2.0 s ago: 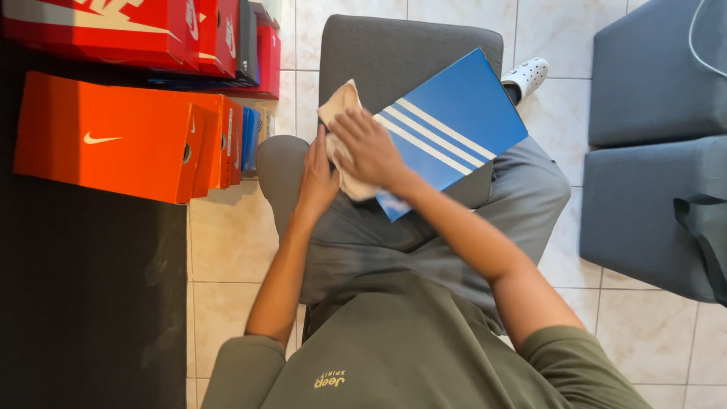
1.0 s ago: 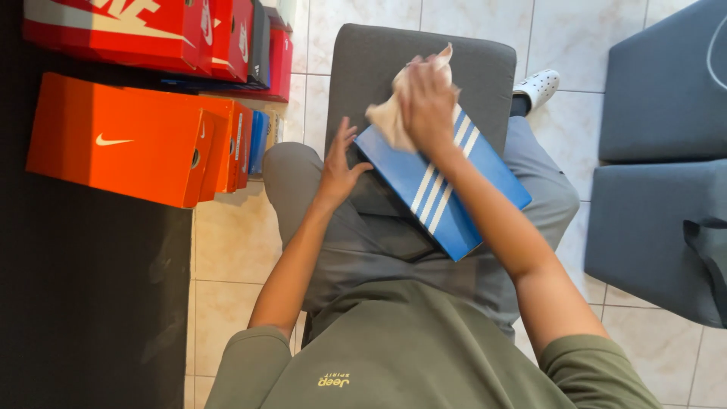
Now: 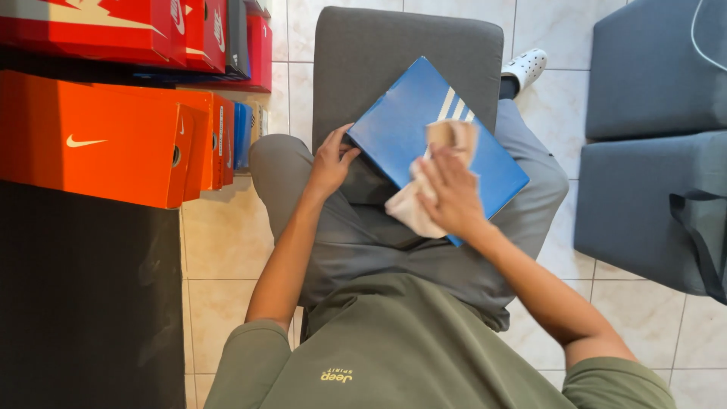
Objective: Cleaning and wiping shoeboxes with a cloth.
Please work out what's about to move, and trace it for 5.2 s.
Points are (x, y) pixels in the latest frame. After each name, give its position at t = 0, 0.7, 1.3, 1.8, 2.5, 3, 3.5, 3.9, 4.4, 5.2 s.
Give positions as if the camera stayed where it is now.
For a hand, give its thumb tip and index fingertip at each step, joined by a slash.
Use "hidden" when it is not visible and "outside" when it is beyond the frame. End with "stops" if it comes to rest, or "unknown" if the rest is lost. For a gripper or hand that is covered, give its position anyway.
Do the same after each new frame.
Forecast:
blue Adidas shoebox with white stripes: (437, 150) (440, 155) (430, 138) (424, 149) (397, 163) (388, 165) (390, 164) (394, 166) (393, 162) (393, 159)
beige cloth: (432, 182) (461, 201) (469, 91) (477, 160) (318, 158) (357, 193) (306, 231) (313, 116) (335, 231) (332, 247)
left hand: (357, 149)/(352, 123) (341, 130)/(353, 118) (430, 271)/(432, 248) (395, 179)/(397, 145) (319, 208)/(281, 162) (290, 205)/(277, 178) (282, 202)/(281, 179) stops
right hand: (417, 190)/(418, 158) (424, 226)/(445, 189) (493, 77)/(496, 60) (472, 161)/(471, 157) (313, 195)/(296, 173) (374, 204)/(360, 189) (313, 256)/(305, 237) (324, 125)/(316, 119) (356, 249)/(339, 239) (307, 270)/(307, 253)

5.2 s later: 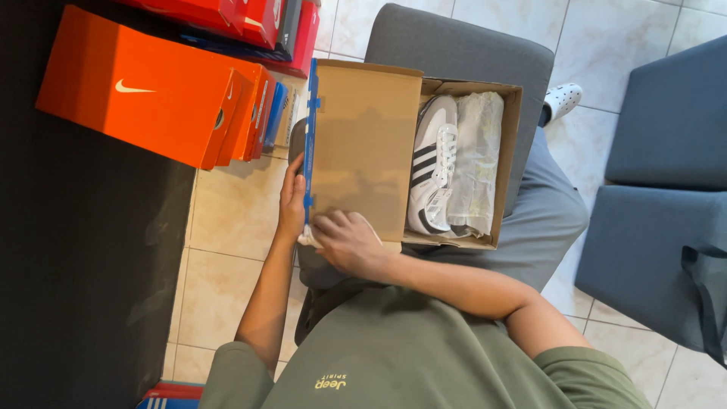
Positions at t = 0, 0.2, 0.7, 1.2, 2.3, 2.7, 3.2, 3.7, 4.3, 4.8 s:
beige cloth: (341, 233) (317, 246) (315, 217) (328, 208) (392, 190) (372, 173) (371, 185) (378, 139) (354, 195) (369, 152)
right hand: (313, 251)/(315, 234) (312, 243)/(312, 234) (324, 226)/(313, 208) (322, 218)/(313, 197) (405, 169)/(392, 145) (377, 189)/(371, 194) (367, 183)/(360, 171) (366, 156)/(351, 122) (338, 203)/(324, 170) (350, 165)/(346, 132)

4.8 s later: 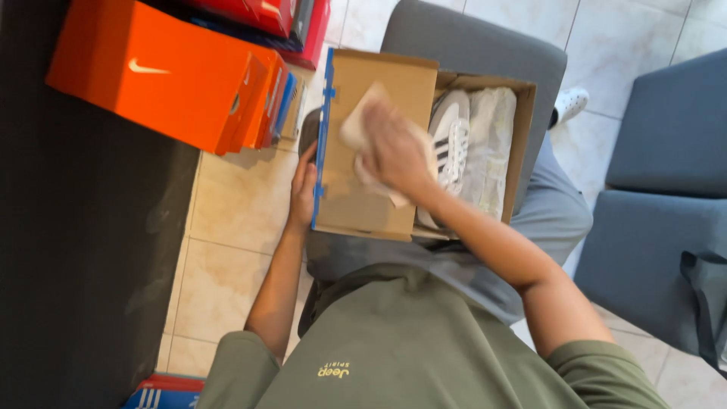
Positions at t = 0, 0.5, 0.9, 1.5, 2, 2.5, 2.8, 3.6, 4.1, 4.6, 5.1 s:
beige cloth: (381, 142) (347, 199) (357, 124) (350, 96) (348, 96) (338, 90) (323, 71) (394, 171) (367, 109) (368, 163) (353, 79)
right hand: (360, 155)/(358, 121) (323, 222)/(315, 194) (337, 120)/(334, 117) (342, 88)/(338, 81) (339, 102)/(337, 82) (347, 93)/(345, 86) (340, 73)/(335, 63) (397, 182)/(403, 174) (336, 117)/(337, 110) (382, 182)/(364, 166) (359, 95)/(349, 77)

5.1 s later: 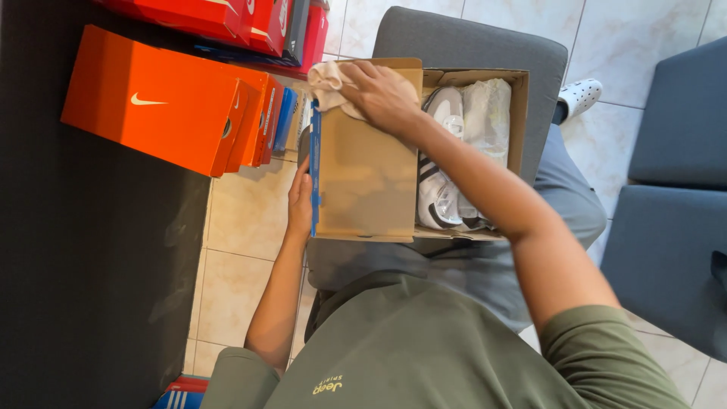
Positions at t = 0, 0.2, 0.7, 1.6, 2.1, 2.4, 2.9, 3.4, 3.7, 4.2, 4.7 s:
blue Adidas shoebox with white stripes: (418, 152) (419, 154) (417, 148) (418, 148) (420, 153) (424, 151) (476, 137) (470, 144) (472, 147) (465, 129) (458, 118)
beige cloth: (341, 87) (381, 91) (343, 176) (341, 185) (371, 123) (380, 201) (478, 213) (504, 68) (532, 83) (512, 209) (503, 199)
left hand: (307, 176)/(309, 158) (308, 176)/(310, 157) (304, 174)/(306, 155) (303, 175)/(306, 155) (304, 178)/(307, 158) (314, 182)/(321, 154) (447, 215)/(453, 187) (431, 235)/(408, 204) (423, 191)/(395, 156) (377, 137)/(350, 122) (457, 164)/(417, 164)
right hand: (348, 103)/(336, 85) (385, 110)/(383, 95) (343, 193)/(319, 177) (337, 188)/(325, 182) (380, 129)/(374, 125) (408, 222)/(407, 204) (467, 228)/(472, 216) (476, 87)/(495, 52) (513, 95)/(545, 91) (509, 170)/(517, 176) (512, 164)/(525, 153)

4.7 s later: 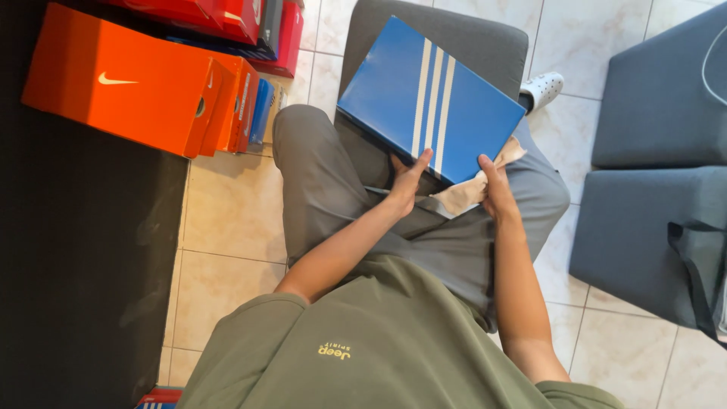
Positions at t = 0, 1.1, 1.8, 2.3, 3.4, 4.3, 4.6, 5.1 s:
blue Adidas shoebox with white stripes: (431, 105) outside hidden hidden hidden hidden hidden hidden
beige cloth: (475, 185) (483, 169) (459, 162) (431, 231) (448, 281) (441, 283) (448, 282) (430, 273)
blue Adidas shoebox with white stripes: (157, 406) (157, 406) (157, 406) (157, 406) (157, 406) (216, 405) outside outside
left hand: (430, 150)/(393, 151) outside unknown
right hand: (483, 150)/(495, 140) (506, 156)/(499, 147) (460, 155)/(462, 151) (435, 229)/(437, 226) (453, 281)/(458, 261) (449, 278)/(450, 268) (455, 279)/(459, 275) (436, 272)/(438, 268)

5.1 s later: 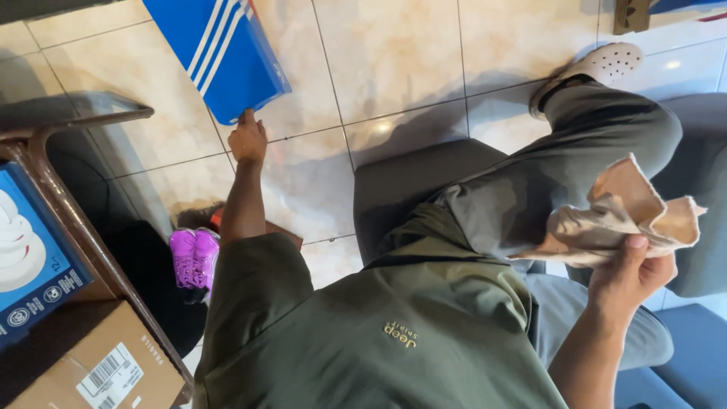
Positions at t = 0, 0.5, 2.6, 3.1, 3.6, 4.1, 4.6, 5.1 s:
beige cloth: (619, 218) (613, 224) outside outside outside outside outside outside
blue Adidas shoebox with white stripes: (222, 51) (207, 49) hidden hidden outside outside outside outside
right hand: (639, 238)/(631, 220) (629, 242)/(619, 231) outside outside unknown

